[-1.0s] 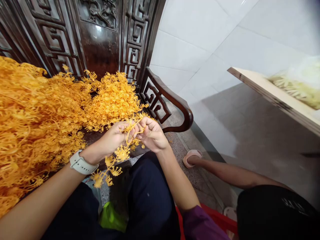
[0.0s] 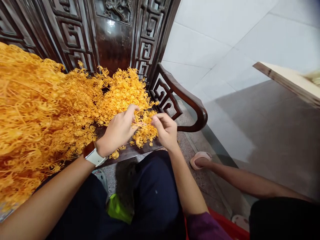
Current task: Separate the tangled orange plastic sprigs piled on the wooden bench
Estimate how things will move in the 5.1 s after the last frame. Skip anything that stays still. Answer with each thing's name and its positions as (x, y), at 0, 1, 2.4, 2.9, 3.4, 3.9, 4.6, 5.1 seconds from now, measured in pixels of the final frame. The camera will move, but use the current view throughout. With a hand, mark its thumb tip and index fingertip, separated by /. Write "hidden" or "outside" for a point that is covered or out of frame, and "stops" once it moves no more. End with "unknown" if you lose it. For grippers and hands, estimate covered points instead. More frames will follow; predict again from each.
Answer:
orange plastic sprig: (134, 130) (134, 136) (126, 141) (120, 138) (120, 130) (118, 128) (100, 118) (109, 122)
left hand: (135, 123)/(138, 111) (145, 127)/(147, 127) (127, 111)/(125, 110) (123, 112)/(119, 107) (127, 99)/(123, 100) (106, 86)/(120, 98) (80, 81)/(103, 89) (97, 89)/(115, 97)
right hand: (153, 118)/(150, 121) (158, 115)/(157, 115) (126, 114)/(128, 120) (124, 113)/(125, 117) (136, 117)/(135, 122) (135, 120)/(133, 121) (124, 128)/(121, 128) (126, 133)/(118, 131)

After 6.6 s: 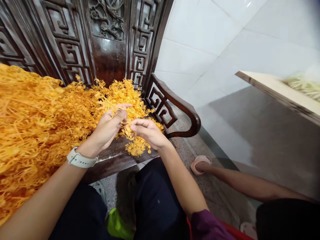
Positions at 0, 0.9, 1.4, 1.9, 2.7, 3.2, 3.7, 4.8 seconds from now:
orange plastic sprig: (122, 120) (124, 114) (120, 122) (131, 125) (130, 126) (125, 137) (124, 137) (117, 142)
left hand: (129, 107)/(130, 107) (124, 111)/(120, 102) (124, 116)/(109, 98) (132, 124)/(124, 130) (131, 114)/(130, 121) (127, 111)/(125, 124) (138, 127)/(133, 124) (129, 124)/(128, 124)
right hand: (128, 127)/(129, 130) (139, 115)/(140, 118) (130, 126)/(134, 120) (131, 123)/(135, 122) (128, 131)/(133, 127) (134, 119)/(135, 124) (134, 121)/(136, 125) (145, 126)/(148, 127)

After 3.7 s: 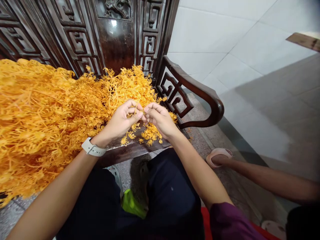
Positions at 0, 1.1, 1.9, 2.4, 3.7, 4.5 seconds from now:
orange plastic sprig: (133, 124) (127, 129) (129, 127) (136, 121) (137, 129) (146, 121)
left hand: (147, 113)/(142, 111) (138, 112)/(138, 112) (136, 110)/(136, 111) (135, 108)/(137, 110) (145, 117)/(139, 111) (139, 125)/(144, 126)
right hand: (143, 108)/(146, 112) (156, 114)/(159, 115) (164, 111)/(166, 112) (154, 106)/(156, 109) (144, 116)/(146, 113) (156, 113)/(150, 112)

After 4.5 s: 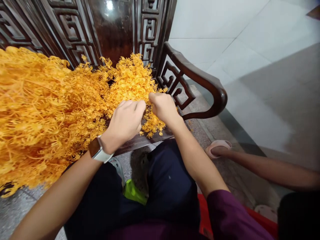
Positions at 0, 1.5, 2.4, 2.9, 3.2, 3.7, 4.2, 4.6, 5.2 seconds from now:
orange plastic sprig: (145, 112) (140, 114) (142, 121) (137, 126) (139, 113) (133, 109) (138, 113) (142, 109) (142, 112)
left hand: (138, 117)/(143, 117) (138, 101)/(135, 97) (141, 112)/(135, 117) (143, 118)/(135, 123) (138, 106)/(134, 111) (133, 102)/(130, 106) (135, 104)/(134, 108) (140, 105)/(135, 90) (145, 113)/(145, 114)
right hand: (156, 104)/(150, 104) (141, 102)/(143, 108) (144, 104)/(145, 108) (154, 110)/(154, 111) (164, 89)/(164, 95) (172, 104)/(171, 103) (141, 111)/(143, 111) (145, 101)/(147, 106) (147, 98)/(150, 102)

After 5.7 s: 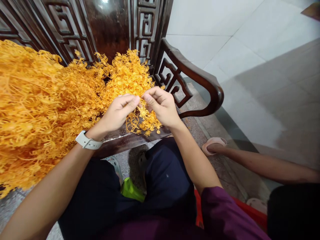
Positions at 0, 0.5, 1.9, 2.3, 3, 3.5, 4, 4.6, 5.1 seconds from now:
orange plastic sprig: (136, 115) (139, 115) (125, 118) (133, 115) (132, 118) (129, 134) (128, 116) (131, 118) (137, 120)
left hand: (142, 99)/(138, 112) (146, 108)/(141, 115) (136, 96)/(132, 104) (135, 91)/(135, 97) (138, 93)/(133, 99) (139, 97)/(132, 98) (129, 93)/(129, 94) (141, 98)/(136, 99) (145, 99)/(148, 95)
right hand: (143, 96)/(144, 100) (144, 101)/(144, 108) (169, 102)/(169, 102) (151, 97)/(153, 106) (139, 101)/(141, 103) (144, 109)/(145, 107) (154, 98)/(152, 97) (155, 96)/(156, 101) (142, 96)/(143, 103)

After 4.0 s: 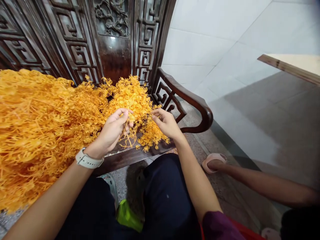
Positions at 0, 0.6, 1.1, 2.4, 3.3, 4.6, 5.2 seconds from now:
orange plastic sprig: (129, 132) (132, 134) (137, 136) (132, 133) (134, 144) (130, 137) (126, 144)
left hand: (131, 112)/(131, 113) (141, 117)/(137, 117) (145, 118)/(147, 114) (138, 116)/(135, 121) (134, 110)/(129, 116) (137, 121)/(139, 126) (145, 122)/(143, 129)
right hand: (152, 116)/(150, 115) (153, 114)/(154, 118) (142, 115)/(142, 121) (140, 115)/(142, 114) (149, 130)/(150, 130) (142, 116)/(143, 122) (143, 121)/(144, 122)

